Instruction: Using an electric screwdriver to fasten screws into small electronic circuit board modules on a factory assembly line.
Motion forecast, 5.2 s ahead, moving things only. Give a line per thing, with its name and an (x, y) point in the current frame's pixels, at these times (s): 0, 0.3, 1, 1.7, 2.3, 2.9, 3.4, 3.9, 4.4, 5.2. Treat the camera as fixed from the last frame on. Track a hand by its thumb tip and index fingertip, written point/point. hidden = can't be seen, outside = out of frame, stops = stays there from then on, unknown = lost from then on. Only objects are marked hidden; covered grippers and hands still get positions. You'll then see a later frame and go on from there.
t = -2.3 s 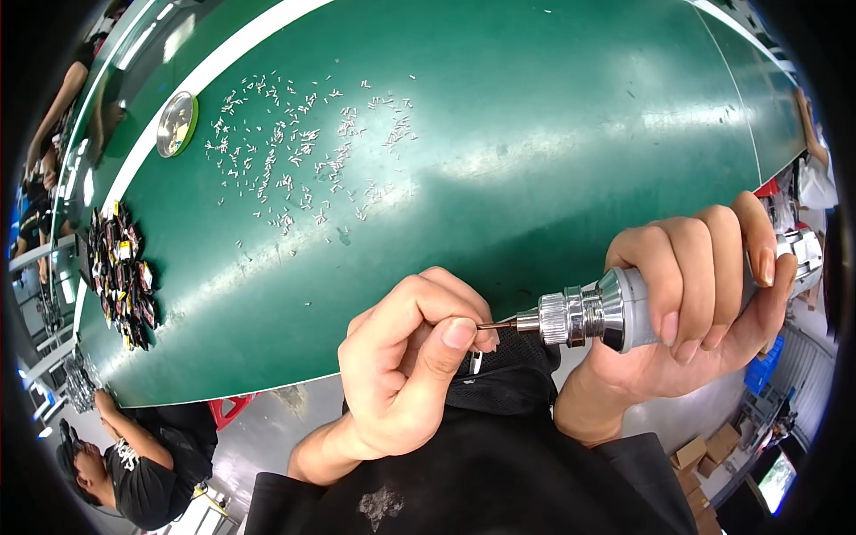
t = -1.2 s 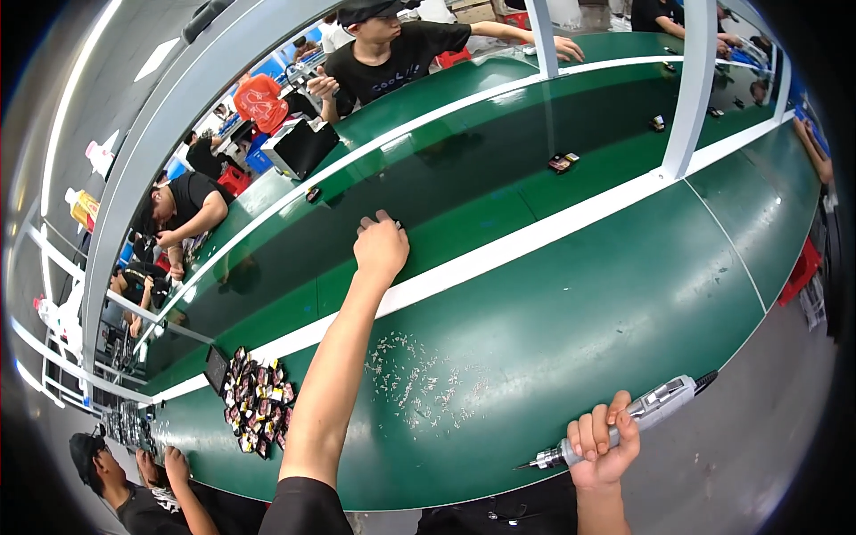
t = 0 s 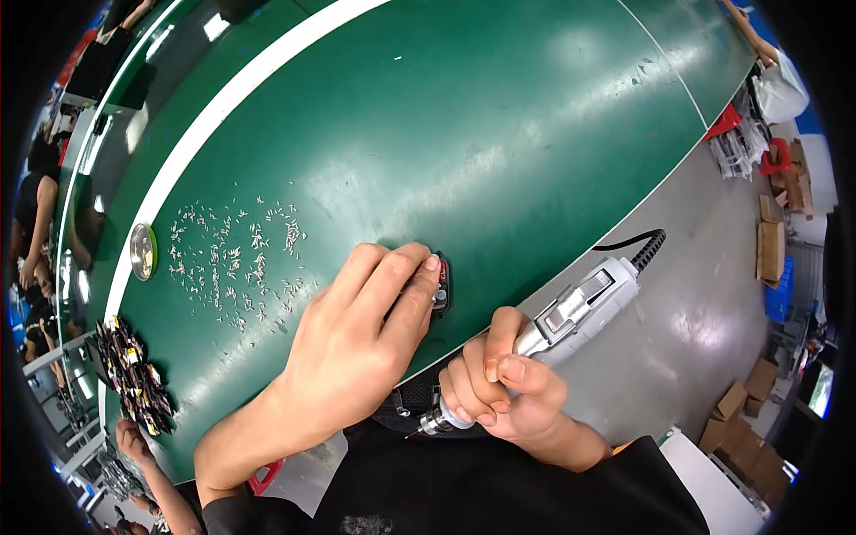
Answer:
grey electric screwdriver: (535, 342) (530, 349) (533, 333) (600, 298) (575, 289) (529, 319) (563, 279) (534, 281) (533, 283) (536, 288)
small black and red circuit module: (437, 284) (440, 293) (453, 304) (458, 322) (463, 319) (453, 312) (135, 394) hidden hidden hidden
tiny silver screw: (408, 436) hidden hidden (449, 316) hidden hidden hidden hidden hidden hidden
left hand: (414, 305)/(429, 263) (403, 308)/(428, 270) (418, 349)/(426, 303) (406, 345)/(429, 313) (421, 342)/(433, 314) (424, 363)/(429, 320) (146, 394)/(124, 378) (236, 368)/(219, 351) (230, 354)/(220, 348) (250, 367)/(241, 365)
right hand: (507, 358)/(501, 368) (485, 363)/(486, 373) (486, 352)/(488, 359) (722, 252)/(655, 276) (684, 260)/(627, 278) (557, 364)/(557, 317) (620, 270)/(595, 261) (576, 253)/(553, 268) (577, 249)/(555, 266) (580, 247)/(554, 264)

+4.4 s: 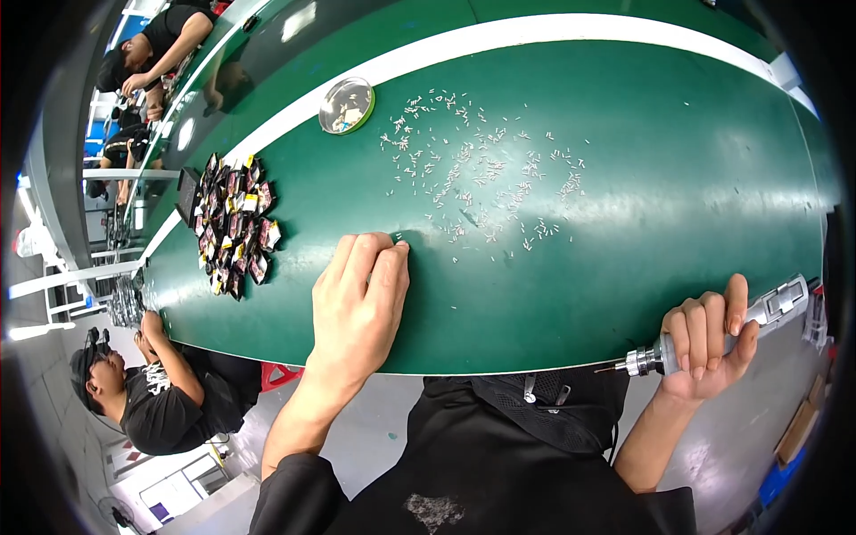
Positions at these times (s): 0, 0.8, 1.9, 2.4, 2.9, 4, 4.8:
grey electric screwdriver: (720, 330) (722, 334) (734, 356) (732, 361) (732, 368) (726, 307) (733, 343)
small black and red circuit module: hidden hidden hidden hidden hidden outside (630, 248)
tiny silver screw: (400, 237) hidden (580, 358) (581, 368) (598, 359) (599, 339) hidden
left hand: (399, 258)/(400, 247) (427, 282)/(431, 276) (576, 355)/(586, 359) (582, 359)/(586, 370) (580, 361)/(581, 364) (446, 5)/outside (589, 260)/(652, 233)
right hand: (758, 319)/(735, 325) (760, 318)/(738, 323) (818, 336)/(800, 331) (817, 338)/(797, 334) (813, 360)/(791, 352) (746, 288)/(729, 296) (747, 335)/(726, 338)

